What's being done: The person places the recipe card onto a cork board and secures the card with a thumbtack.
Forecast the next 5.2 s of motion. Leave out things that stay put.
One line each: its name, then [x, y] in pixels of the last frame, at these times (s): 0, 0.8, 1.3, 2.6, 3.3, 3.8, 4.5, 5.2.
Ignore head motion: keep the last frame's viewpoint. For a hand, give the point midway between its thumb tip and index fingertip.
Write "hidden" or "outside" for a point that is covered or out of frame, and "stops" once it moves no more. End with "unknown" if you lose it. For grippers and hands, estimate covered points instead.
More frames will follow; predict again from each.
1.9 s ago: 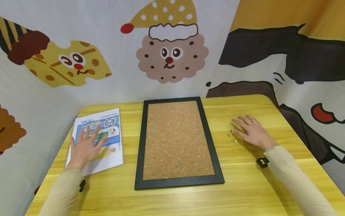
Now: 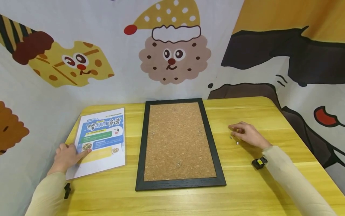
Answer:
colorful recipe card: [99, 142] [100, 142] [100, 141] [102, 139] [103, 138] [105, 137] [110, 131] [129, 129]
purple thumbtack: [233, 133] [233, 133] [233, 133] [229, 131] [220, 130] [218, 128] [216, 129] [215, 127]
left hand: [81, 150] [80, 147] [79, 144] [79, 139] [78, 137] [78, 133] [83, 125] [103, 122]
right hand: [232, 130] [232, 129] [232, 130] [230, 131] [221, 131] [218, 129] [216, 129] [215, 127]

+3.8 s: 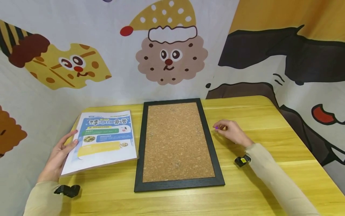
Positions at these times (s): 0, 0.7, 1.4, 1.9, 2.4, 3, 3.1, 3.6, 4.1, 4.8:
colorful recipe card: [103, 139] [108, 133] [127, 130] [141, 130] [155, 133] [168, 134] [171, 135] [174, 137] stops
purple thumbtack: [217, 128] [214, 129] [213, 127] [210, 117] [204, 111] [198, 109] [198, 109] [196, 110] [194, 107] [187, 105]
left hand: [76, 135] [81, 127] [101, 124] [117, 124] [133, 126] [147, 131] [149, 132] [153, 136] [156, 138] [151, 129]
right hand: [216, 129] [214, 129] [213, 126] [210, 118] [204, 111] [199, 108] [199, 109] [196, 110] [194, 108] [187, 106]

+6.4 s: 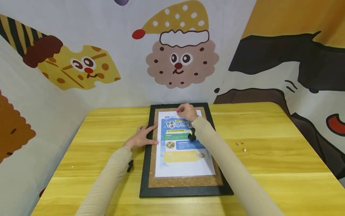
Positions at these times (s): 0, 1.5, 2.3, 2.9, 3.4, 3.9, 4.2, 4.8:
right hand: [178, 113] [179, 113] [178, 113] [178, 113] [182, 111] [185, 116] [186, 119] [192, 126]

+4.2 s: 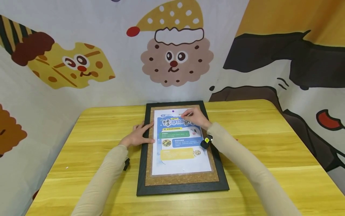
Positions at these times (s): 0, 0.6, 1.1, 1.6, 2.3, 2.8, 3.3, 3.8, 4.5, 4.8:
right hand: [182, 117] [188, 123] [194, 125] [200, 127] [213, 131] [223, 133] [232, 135] [240, 139] [243, 145] [243, 145]

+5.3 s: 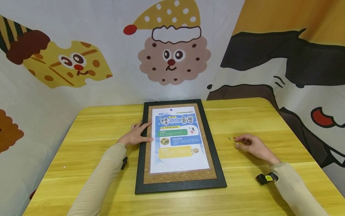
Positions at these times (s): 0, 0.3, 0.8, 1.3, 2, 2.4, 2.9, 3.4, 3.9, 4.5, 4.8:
white thumbtack: [237, 144] [236, 144] [235, 142] [228, 139] [214, 134] [205, 130] [190, 129] [179, 131] [165, 136] [154, 133] [153, 135]
right hand: [237, 144] [237, 144] [237, 143] [229, 139] [215, 135] [205, 132] [190, 131] [178, 132] [164, 137] [153, 134] [152, 135]

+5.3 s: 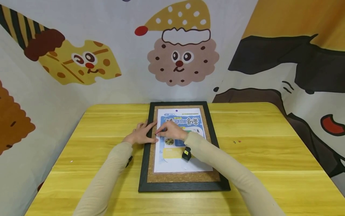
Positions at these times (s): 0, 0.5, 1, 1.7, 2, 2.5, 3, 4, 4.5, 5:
right hand: [157, 135] [158, 135] [158, 136] [159, 135] [162, 134] [171, 131] [183, 133] [205, 135] [212, 135] [223, 136]

